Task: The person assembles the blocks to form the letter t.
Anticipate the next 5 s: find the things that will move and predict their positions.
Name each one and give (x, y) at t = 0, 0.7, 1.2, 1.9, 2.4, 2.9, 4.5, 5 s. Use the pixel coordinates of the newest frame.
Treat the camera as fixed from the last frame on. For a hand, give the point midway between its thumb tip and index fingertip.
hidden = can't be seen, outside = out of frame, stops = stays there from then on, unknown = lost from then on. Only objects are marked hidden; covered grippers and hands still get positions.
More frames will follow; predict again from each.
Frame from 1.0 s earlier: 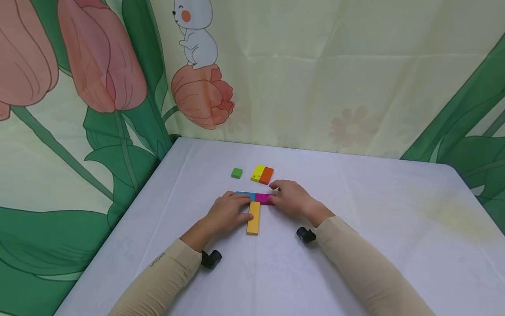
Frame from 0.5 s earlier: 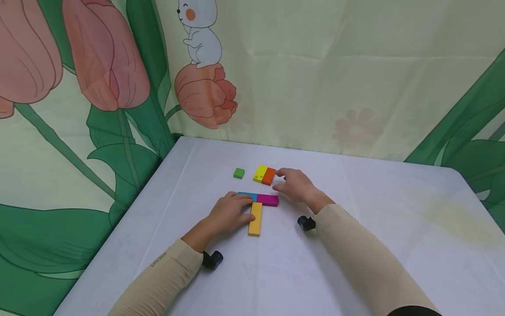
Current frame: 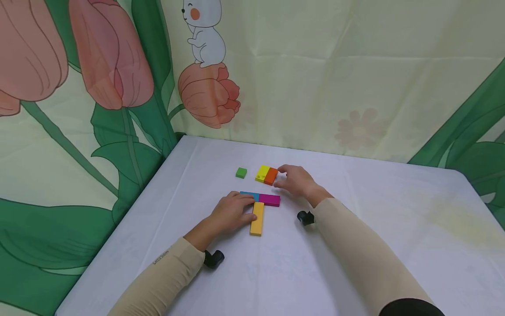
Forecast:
orange-red rectangular block: (271, 176) (271, 177) (270, 176) (262, 176) (256, 176) (258, 176) (260, 182) (260, 183)
bright yellow short block: (263, 174) (263, 174) (262, 173) (253, 173) (247, 173) stops
right hand: (279, 179) (278, 180) (276, 178) (267, 177) (261, 178) (263, 178) (264, 183) (265, 184)

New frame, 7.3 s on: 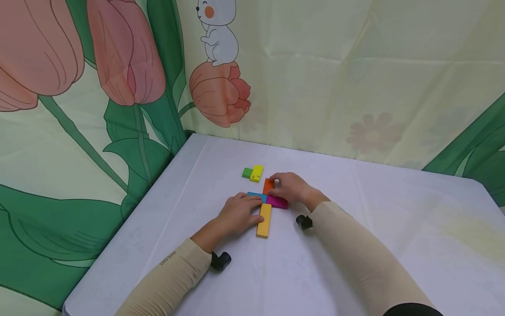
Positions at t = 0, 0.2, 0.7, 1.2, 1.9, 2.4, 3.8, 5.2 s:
green square block: (247, 173) (247, 173) (247, 173) (247, 173) (247, 173) (247, 173) (245, 178) (239, 186)
right hand: (271, 188) (271, 188) (272, 186) (273, 193) (271, 201) stops

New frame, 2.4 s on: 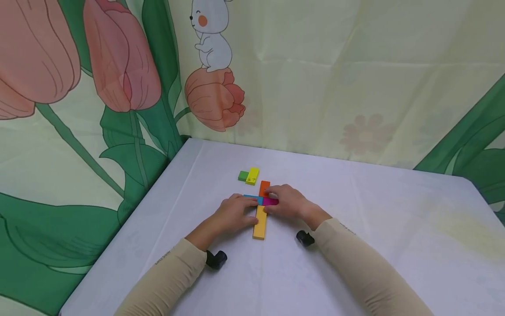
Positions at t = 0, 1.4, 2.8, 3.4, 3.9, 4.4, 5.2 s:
green square block: (243, 176) (241, 180) (234, 189) (235, 201) (239, 211) (245, 223) (254, 237)
left hand: (261, 214) (243, 180) (238, 187) (239, 200) (245, 212) (250, 226) (259, 241)

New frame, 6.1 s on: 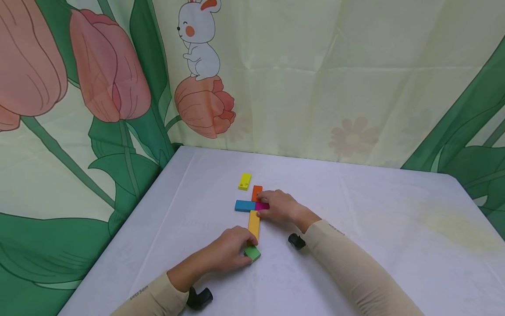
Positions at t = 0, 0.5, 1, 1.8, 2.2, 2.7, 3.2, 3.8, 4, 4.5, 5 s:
left hand: (257, 257) (257, 255) (258, 255) (259, 255) (259, 255) (259, 255) (253, 227) (247, 194) (247, 189) (248, 181) (248, 182)

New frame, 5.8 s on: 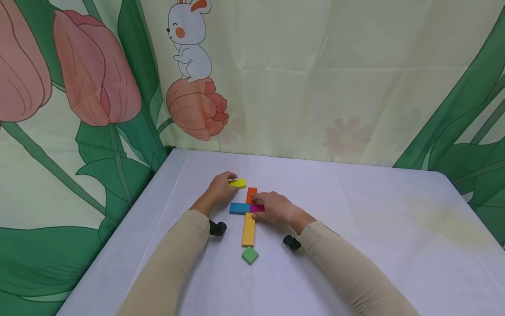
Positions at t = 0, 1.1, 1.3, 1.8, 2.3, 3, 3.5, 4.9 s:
bright yellow short block: (238, 184) (234, 187) (233, 187) (229, 189) (227, 194) (226, 201) (231, 209) (244, 237)
left hand: (239, 184) (235, 187) (234, 187) (231, 189) (229, 193) (229, 201) (234, 210) (248, 242)

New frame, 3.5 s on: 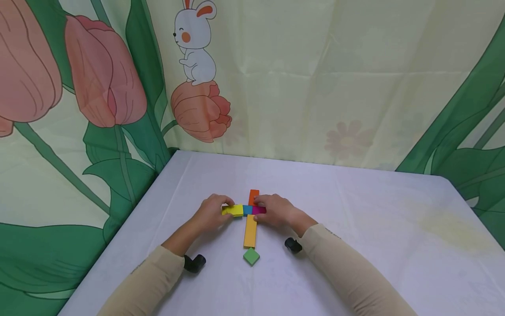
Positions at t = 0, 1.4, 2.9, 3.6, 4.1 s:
bright yellow short block: (233, 211) (245, 239) (266, 260) (273, 265) (273, 265)
left hand: (235, 212) (249, 244) (270, 264) (277, 270) (275, 272)

